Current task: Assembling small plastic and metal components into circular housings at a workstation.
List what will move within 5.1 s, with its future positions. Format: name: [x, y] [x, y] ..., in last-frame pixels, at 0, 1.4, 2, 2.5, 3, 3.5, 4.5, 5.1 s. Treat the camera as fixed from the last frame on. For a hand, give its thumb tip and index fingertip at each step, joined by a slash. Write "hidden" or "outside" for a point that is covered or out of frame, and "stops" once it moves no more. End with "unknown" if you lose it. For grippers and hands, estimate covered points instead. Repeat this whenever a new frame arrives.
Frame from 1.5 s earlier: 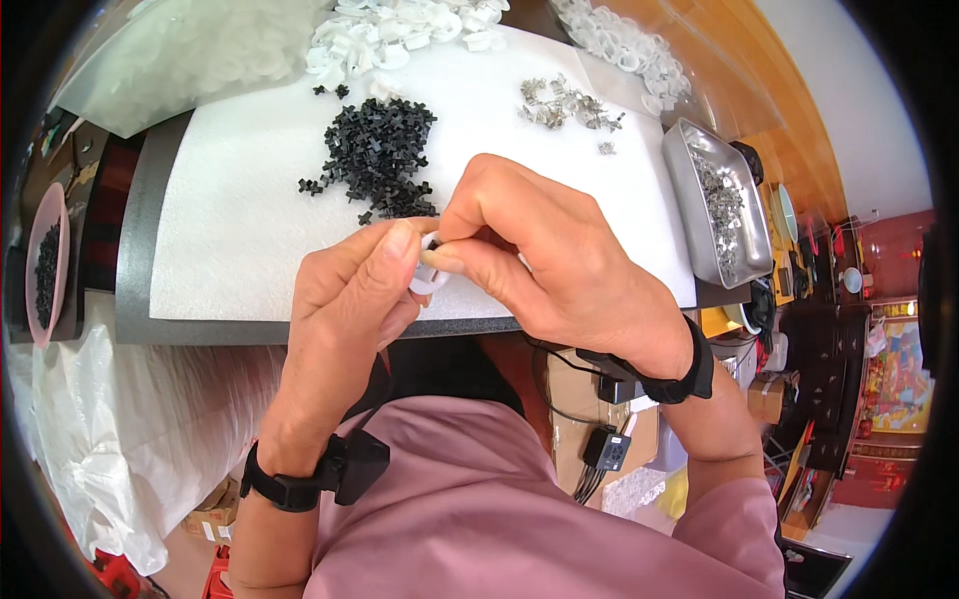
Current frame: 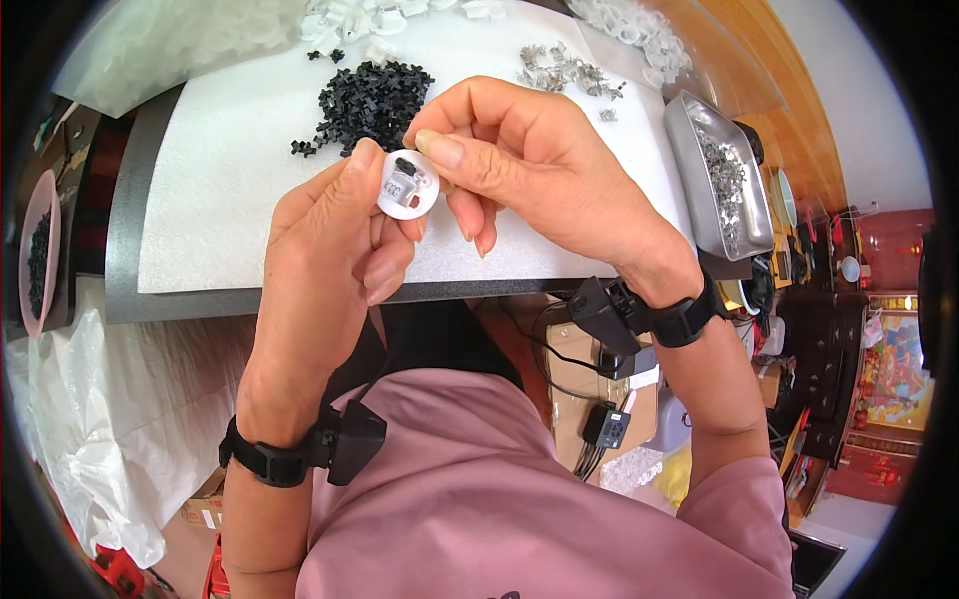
white round plastic housing: [406, 184] [391, 193] [392, 201] [389, 185] [403, 186] [403, 189] [407, 188] [425, 189]
small black plastic piece: [406, 166] hidden hidden [383, 172] [395, 173] [398, 177] [398, 178] [418, 183]
left hand: [362, 138]/[410, 205] [361, 145]/[409, 198] [362, 152]/[418, 185] [348, 155]/[412, 163] [363, 157]/[415, 163] [382, 181]/[418, 166] [388, 193]/[417, 160] [404, 202]/[427, 157]
right hand: [422, 143]/[422, 164] [441, 212]/[436, 182] [385, 159]/[420, 198] [401, 177]/[411, 201] [419, 184]/[429, 197] [431, 194]/[439, 203] [424, 195]/[444, 202] [438, 195]/[463, 195]

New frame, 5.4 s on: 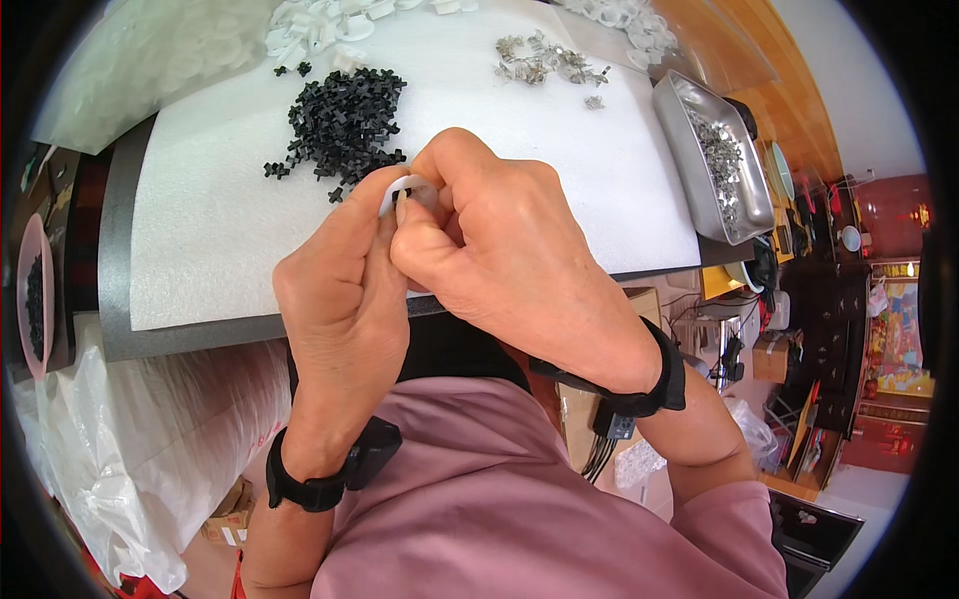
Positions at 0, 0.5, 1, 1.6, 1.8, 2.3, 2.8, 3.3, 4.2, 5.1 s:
left hand: [390, 219]/[407, 171] [401, 216]/[411, 176] [390, 213]/[415, 172] [384, 208]/[414, 179] [381, 201]/[413, 180] [380, 207]/[408, 180] [382, 195]/[408, 167] [382, 203]/[410, 172] [392, 205]/[398, 160] [401, 214]/[413, 166]
right hand: [421, 209]/[440, 197] [425, 205]/[446, 198] [425, 195]/[424, 199] [421, 192]/[435, 211] [422, 207]/[434, 216] [426, 213]/[427, 212] [427, 205]/[428, 197] [418, 198]/[437, 202] [426, 214]/[444, 201] [438, 207]/[445, 203]

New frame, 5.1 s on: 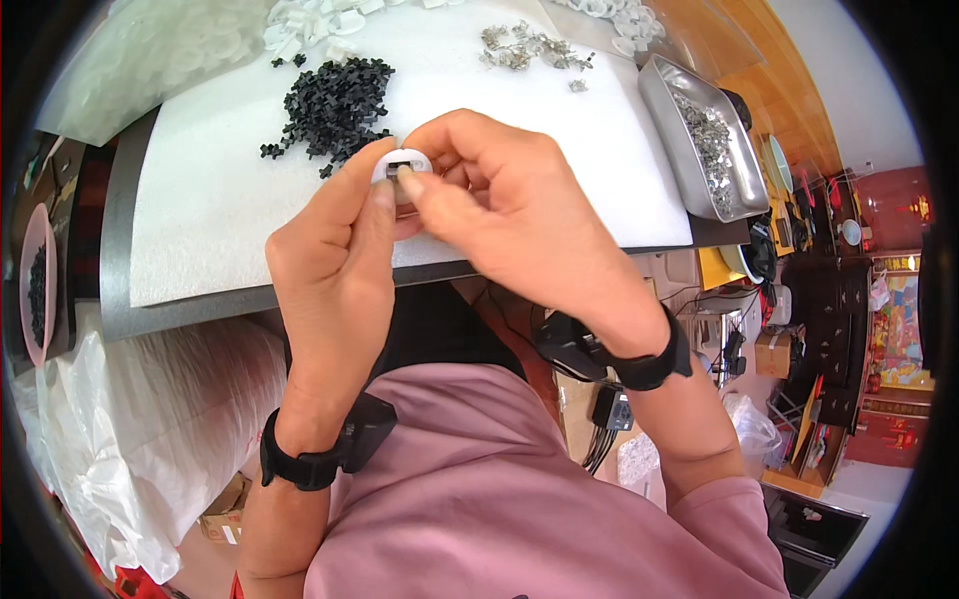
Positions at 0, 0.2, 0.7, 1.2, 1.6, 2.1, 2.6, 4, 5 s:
white round plastic housing: [402, 177] [396, 176] [395, 178] [405, 179] [407, 178] [403, 177] [396, 181] [397, 196] [357, 174]
small black plastic piece: [397, 168] [392, 164] [388, 168] [399, 174] [402, 172] [398, 170] [391, 169] [387, 185] [349, 182]
left hand: [386, 187]/[397, 142] [380, 179]/[397, 142] [377, 185]/[392, 145] [388, 188]/[400, 147] [388, 187]/[401, 152] [385, 185]/[395, 147] [381, 179]/[402, 147] [344, 149]/[398, 156] [303, 152]/[363, 117]
right hand: [421, 179]/[429, 177] [421, 172]/[425, 174] [413, 172]/[419, 182] [413, 181]/[421, 181] [417, 184]/[434, 183] [411, 174]/[411, 175] [411, 175]/[412, 184] [404, 172]/[441, 188] [398, 177]/[387, 163]

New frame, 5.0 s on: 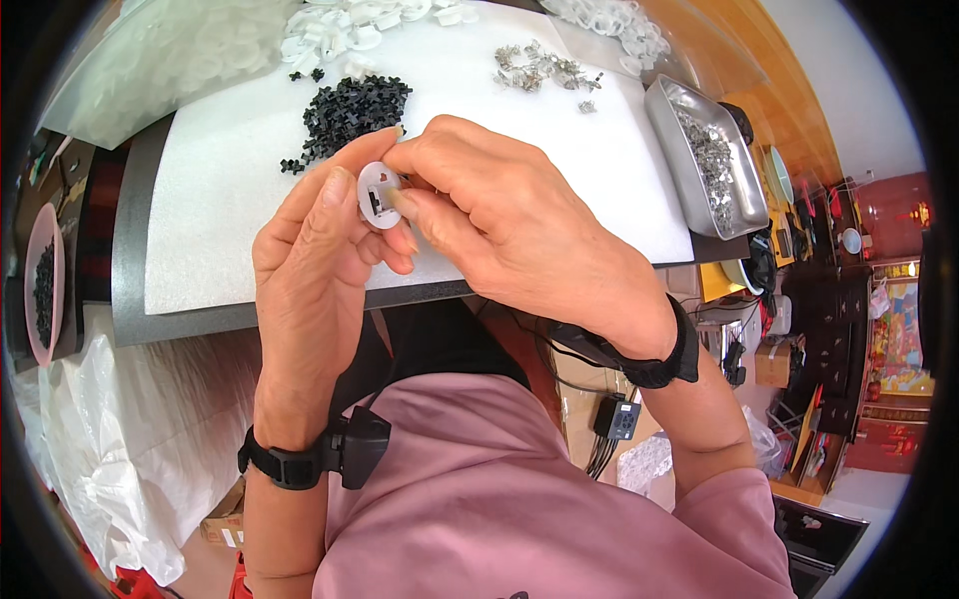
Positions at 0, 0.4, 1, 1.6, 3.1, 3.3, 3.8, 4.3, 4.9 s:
white round plastic housing: [381, 195] [382, 190] [366, 193] [358, 198] [400, 237] [418, 223] hidden hidden hidden
small black plastic piece: [373, 202] [371, 198] [356, 199] [352, 204] hidden hidden hidden hidden hidden
white round plastic housing: hidden hidden hidden hidden outside outside outside [446, 19] [418, 65]
left hand: [330, 173]/[386, 139] [330, 169]/[390, 151] [315, 168]/[382, 158] [314, 171]/[377, 160] [362, 185]/[405, 167] [348, 178]/[407, 164] [386, 194]/[424, 181] [393, 199]/[431, 186] [369, 177]/[414, 174]
right hand: [420, 199]/[409, 184] [417, 204]/[405, 179] [396, 201]/[384, 192] [392, 205]/[376, 190] [417, 255]/[412, 205] [452, 211]/[442, 172] outside [466, 35]/[458, 23] [456, 73]/[431, 62]

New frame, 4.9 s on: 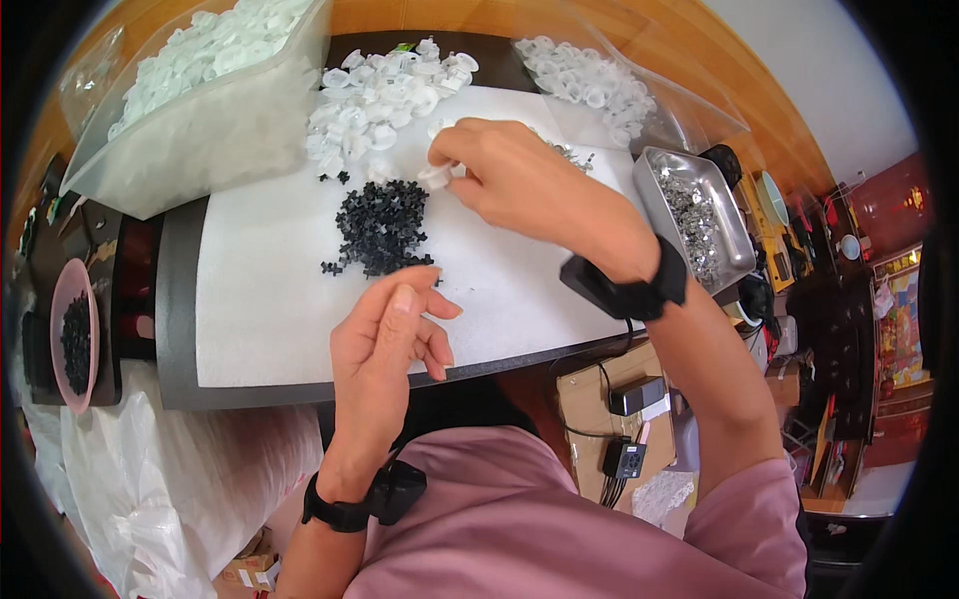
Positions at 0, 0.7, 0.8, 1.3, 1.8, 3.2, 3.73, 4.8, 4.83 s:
white round plastic housing: [436, 177] [416, 289] [415, 290] [415, 291] [412, 291] [429, 315] [430, 316] [430, 307] [430, 305]
left hand: [405, 286]/[438, 275] [385, 285]/[419, 257] [384, 284]/[418, 258] [387, 291]/[417, 261] [384, 292]/[410, 257] [403, 302]/[430, 293] [401, 303]/[428, 294] [401, 298]/[429, 284] [400, 296]/[430, 283]
right hand: [467, 178]/[445, 166] [459, 320]/[428, 290] [459, 322]/[430, 292] [574, 196]/[566, 179] [560, 178]/[541, 172] [560, 204]/[545, 201] [555, 222]/[548, 221] [556, 249]/[558, 246] [556, 251]/[559, 248]

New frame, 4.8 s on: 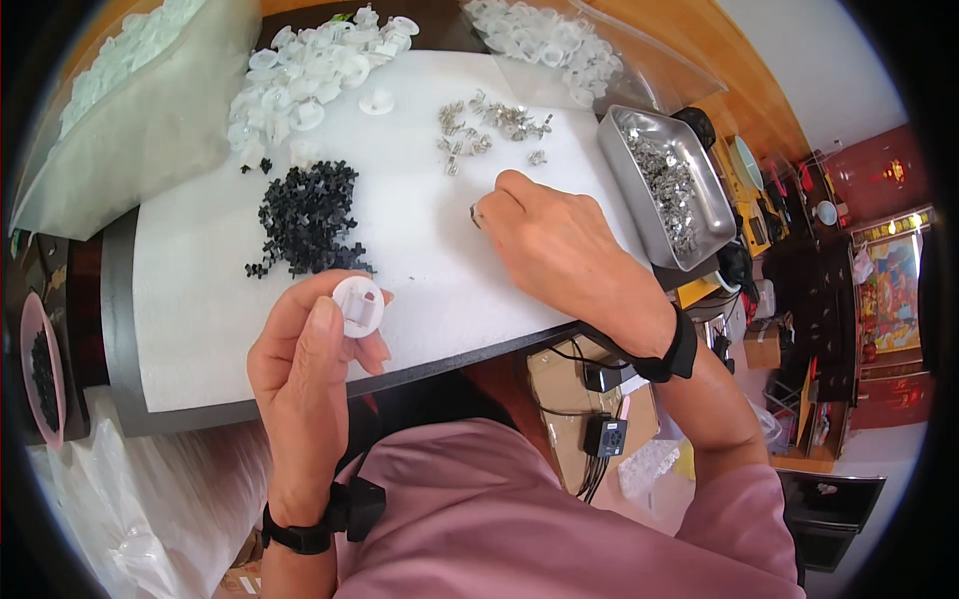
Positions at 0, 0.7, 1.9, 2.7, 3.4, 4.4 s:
small metal clip: [475, 216] [365, 320] [353, 304] [356, 303] [352, 303] [346, 301]
left hand: [320, 300]/[357, 279] [317, 295]/[359, 274] [317, 293]/[361, 276] [318, 295]/[356, 271] [318, 305]/[344, 275] [335, 332]/[333, 282]
right hand: [509, 227]/[512, 223] [399, 324]/[388, 315] [380, 314]/[388, 323] [406, 323]/[373, 303] [410, 327]/[377, 307] [369, 313]/[368, 310]

